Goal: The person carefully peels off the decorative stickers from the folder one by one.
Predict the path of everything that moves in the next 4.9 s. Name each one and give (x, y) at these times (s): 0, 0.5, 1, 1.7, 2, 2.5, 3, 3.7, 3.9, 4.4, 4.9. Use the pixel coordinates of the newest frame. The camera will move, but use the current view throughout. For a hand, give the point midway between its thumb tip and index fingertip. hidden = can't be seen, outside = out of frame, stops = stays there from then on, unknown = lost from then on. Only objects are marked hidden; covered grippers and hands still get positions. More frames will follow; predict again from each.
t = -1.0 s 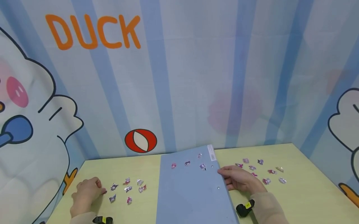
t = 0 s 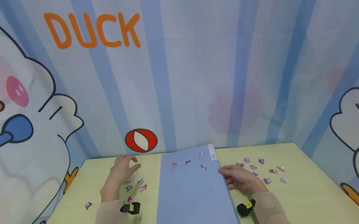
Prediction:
purple and white cartoon sticker: (204, 166) (204, 166) (204, 166) (204, 167) (204, 167) (204, 167) (204, 166) (187, 160) (176, 161) (150, 167) (146, 173)
left hand: (141, 161) (171, 155) (192, 157) (201, 163) (201, 163) (200, 162) (199, 161) (183, 156) (173, 156) (150, 163) (145, 169)

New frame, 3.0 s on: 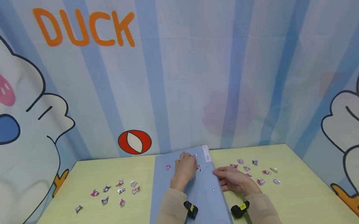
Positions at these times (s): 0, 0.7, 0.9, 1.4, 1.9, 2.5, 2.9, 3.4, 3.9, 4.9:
purple and white cartoon sticker: (199, 167) (182, 161) (170, 163) (144, 169) (139, 175) stops
left hand: (194, 163) (178, 157) (167, 157) (144, 165) (139, 171) (135, 169) (146, 165) (163, 160) (169, 164) (169, 165)

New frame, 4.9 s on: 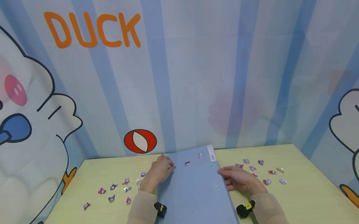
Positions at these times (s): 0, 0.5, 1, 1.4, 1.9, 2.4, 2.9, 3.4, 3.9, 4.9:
round pink cartoon sticker: (173, 166) (173, 167) (173, 167) (169, 166) (146, 169) (136, 175) stops
left hand: (174, 164) (172, 163) (173, 164) (170, 163) (148, 164) (138, 170) (136, 171) (138, 165) (166, 158) (186, 159)

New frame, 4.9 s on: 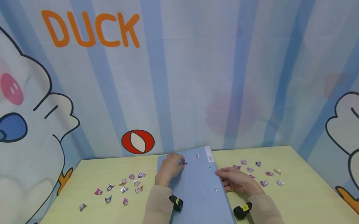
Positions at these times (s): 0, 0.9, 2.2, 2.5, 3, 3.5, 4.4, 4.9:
purple and pink cartoon sticker: (185, 164) (185, 165) (183, 164) (174, 164) (158, 162) (137, 165) (120, 175) (118, 176)
left hand: (183, 160) (183, 162) (180, 160) (174, 160) (159, 159) (140, 161) (123, 170) (120, 171)

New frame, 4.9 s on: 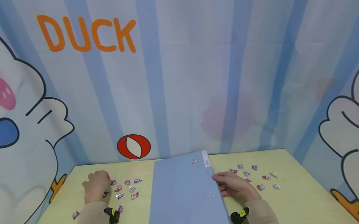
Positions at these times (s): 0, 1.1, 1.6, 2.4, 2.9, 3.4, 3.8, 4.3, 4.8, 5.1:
small pale pink sticker: (194, 161) (194, 161) (194, 161) (193, 162) (193, 161) (187, 158) (169, 160) (141, 165) (116, 173) (112, 178)
left hand: (115, 177) (151, 159) (180, 157) (191, 158) (192, 158) (186, 156) (168, 157) (143, 164) (120, 173) (111, 177)

